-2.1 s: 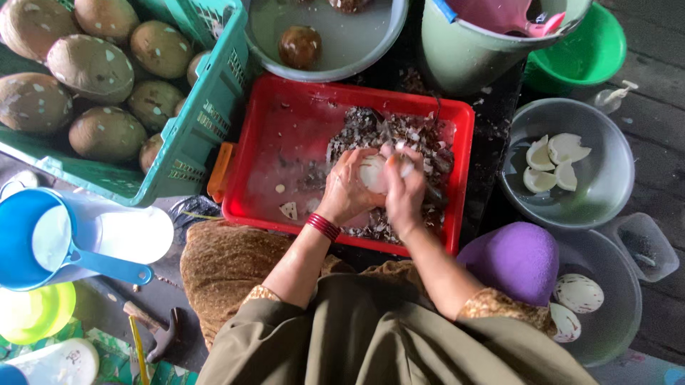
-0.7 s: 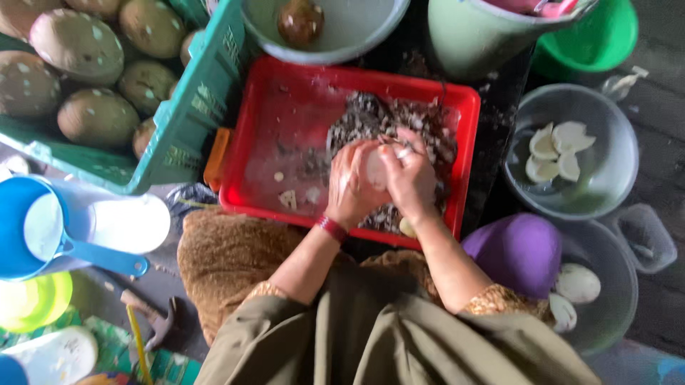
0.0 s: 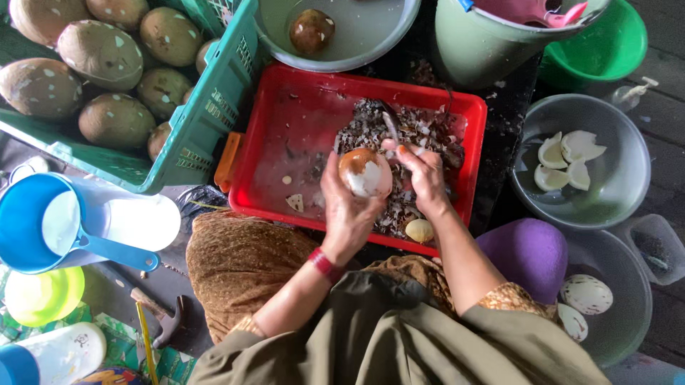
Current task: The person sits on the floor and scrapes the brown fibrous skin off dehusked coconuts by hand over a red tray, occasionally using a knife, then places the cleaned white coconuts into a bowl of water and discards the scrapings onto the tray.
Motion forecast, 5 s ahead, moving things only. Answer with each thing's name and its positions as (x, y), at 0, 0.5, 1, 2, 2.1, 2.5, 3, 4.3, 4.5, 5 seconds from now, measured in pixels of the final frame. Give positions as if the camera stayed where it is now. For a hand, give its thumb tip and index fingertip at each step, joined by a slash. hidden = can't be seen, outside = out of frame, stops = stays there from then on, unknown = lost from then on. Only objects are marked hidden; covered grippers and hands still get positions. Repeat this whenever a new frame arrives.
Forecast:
mostly peeled white coconut: (365, 173) (377, 174) stops
dark-handled metal peeling knife: (394, 137) (408, 169) (401, 160) (360, 170) (401, 168) (395, 159) (403, 173) (408, 143) (399, 149) (371, 164)
left hand: (382, 199)/(338, 155) (386, 199)/(374, 149) (386, 209)/(373, 149) (393, 196)/(376, 145) (392, 202)/(377, 149) (390, 205)/(381, 148) (389, 195)/(371, 149) (392, 195)/(383, 153) (393, 200)/(379, 152) (397, 198)/(383, 154)
right hand: (401, 151)/(389, 147) (391, 167)/(389, 154) (383, 157)/(388, 149) (380, 174)/(383, 167) (392, 157)/(389, 153) (382, 164)/(384, 156) (393, 158)/(387, 150) (390, 160)/(394, 147) (391, 149)/(382, 156) (383, 162)/(385, 153)

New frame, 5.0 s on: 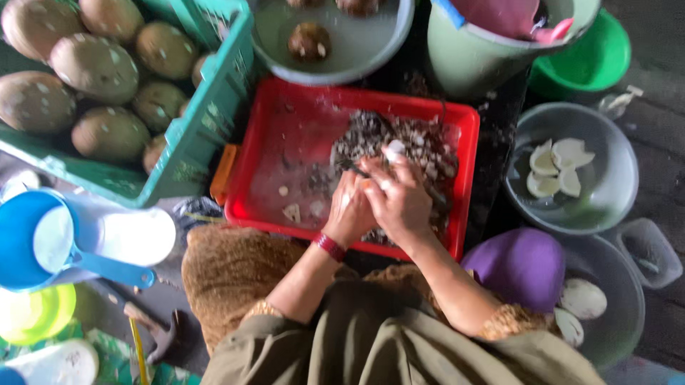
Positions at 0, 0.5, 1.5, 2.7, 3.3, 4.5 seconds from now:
dark-handled metal peeling knife: (366, 173) (360, 179) (395, 167) (385, 148) (381, 145) (388, 148)
left hand: (392, 206)/(377, 163) (388, 193)/(373, 156) (390, 207)/(373, 156) (392, 207)/(373, 157) (390, 206)/(375, 154) (384, 209)/(357, 155)
right hand: (377, 172)/(379, 162) (377, 185)/(379, 175) (384, 168)/(384, 161) (388, 161)/(378, 157) (387, 162)/(380, 161) (389, 168)/(384, 165)

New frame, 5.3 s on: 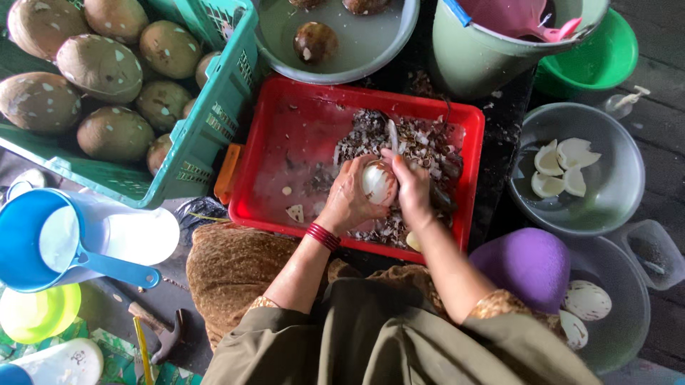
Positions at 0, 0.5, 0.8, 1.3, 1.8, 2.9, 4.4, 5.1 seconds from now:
mostly peeled white coconut: (378, 183) (383, 188) (381, 187) (379, 183) (385, 186) (380, 181) hidden (342, 75)
dark-handled metal peeling knife: (394, 144) (399, 154) (402, 159) (380, 178) (393, 158) (403, 148) (389, 178) (389, 178)
left hand: (385, 210)/(373, 159) (386, 218)/(379, 163) (389, 216)/(379, 161) (395, 200)/(384, 162) (391, 210)/(378, 162) (393, 210)/(369, 152) (330, 66)/(327, 51) (325, 48)/(329, 46)
right hand: (393, 161)/(383, 152) (390, 154)/(380, 157) (391, 168)/(384, 166) (385, 176)/(384, 165) (391, 162)/(382, 161) (403, 164)/(389, 162) (365, 77)/(365, 78) (375, 112)/(382, 80)

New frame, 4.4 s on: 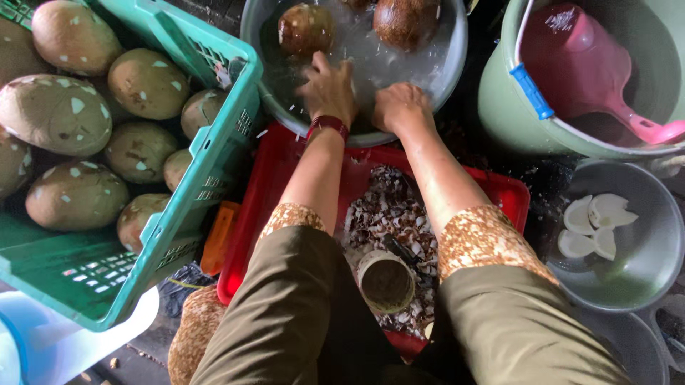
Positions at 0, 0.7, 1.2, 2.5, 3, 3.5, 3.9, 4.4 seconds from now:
mostly peeled white coconut: hidden (362, 121) (577, 265) (597, 344) stops
dark-handled metal peeling knife: (400, 251) (400, 251) (400, 251) (400, 251) (422, 245) (397, 241) (440, 238) (451, 253)
wet dark brown coconut: (406, 20) (406, 20) (406, 20) (406, 20) (382, 67) (353, 57) (362, 213) (397, 285)
left hand: (344, 85)/(341, 68) (343, 85)/(347, 77) (463, 222)/(467, 176) (336, 178)/(331, 156) (386, 88)/(401, 17) (314, 74)/(343, 47) (360, 236)/(326, 166) (413, 296)/(373, 230)
right hand: (384, 105)/(383, 103) (394, 155)/(405, 116) (623, 242)/(576, 212) (423, 250)/(423, 215) (409, 260)/(414, 225) (395, 256)/(397, 226) (431, 222)/(431, 205) (439, 231)/(425, 214)

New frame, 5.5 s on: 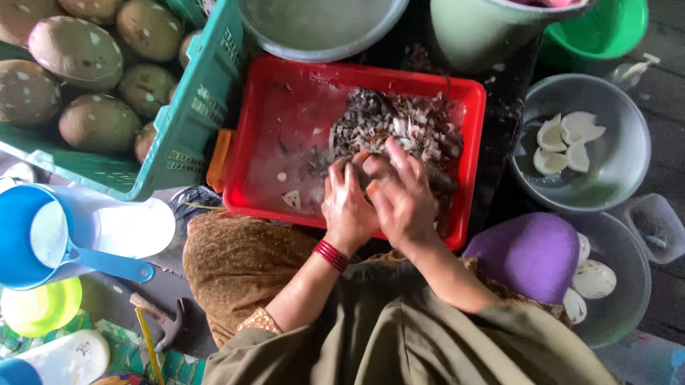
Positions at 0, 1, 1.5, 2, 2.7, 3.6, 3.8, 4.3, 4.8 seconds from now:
dark-handled metal peeling knife: (366, 179) (430, 123) (456, 134) (446, 135) (441, 117) (443, 123) (450, 116) (439, 122) (444, 124)
large pale brown coconut: (76, 53) (76, 53) (79, 51) outside outside stops
oval brown speckled coconut: (100, 123) (100, 123) (100, 123) (100, 123) (100, 123) outside outside outside outside
round reddish-brown coconut: (146, 142) (146, 142) (146, 142) (146, 142) (146, 142) (146, 142) (146, 142) (146, 142) (128, 107)
left hand: (392, 188)/(365, 143) (344, 118)/(279, 68) (86, 30)/outside outside unknown
right hand: (389, 184)/(386, 174) (436, 133)/(419, 122) (457, 137)/(444, 132) (449, 141)/(434, 136) (443, 126)/(429, 121) (447, 131)/(433, 125) (450, 129)/(436, 125) (441, 129)/(429, 125) (446, 132)/(433, 128)

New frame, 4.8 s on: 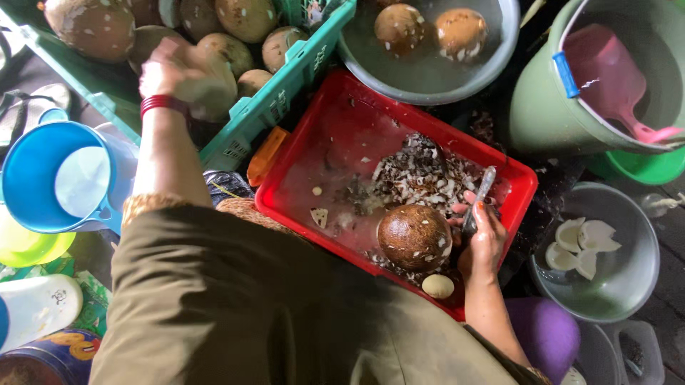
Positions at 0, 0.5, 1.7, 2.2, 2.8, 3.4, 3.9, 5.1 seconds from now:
dark-handled metal peeling knife: (479, 197) (475, 198) (463, 197) (440, 189) (427, 209) (437, 196) (446, 184) (409, 208)
wet dark brown coconut: (414, 237) (414, 237) (426, 243) (416, 226) (419, 238) (433, 234) (432, 228) (420, 221)
round reddish-brown coconut: (204, 86) (426, 35) (429, 78) stops
left hand: (216, 72)/(190, 45) (431, 70)/(407, 2) (422, 270)/(417, 198) (426, 252)/(412, 193) (431, 256)/(423, 200) (434, 257)/(437, 198) (432, 253)/(426, 192) (431, 241)/(435, 194)
right hand: (480, 205)/(468, 196) (476, 206)/(463, 196) (459, 217)/(446, 203) (439, 212)/(431, 198) (438, 213)/(432, 204) (444, 198)/(433, 192) (443, 204)/(434, 194) (431, 219)/(432, 203)

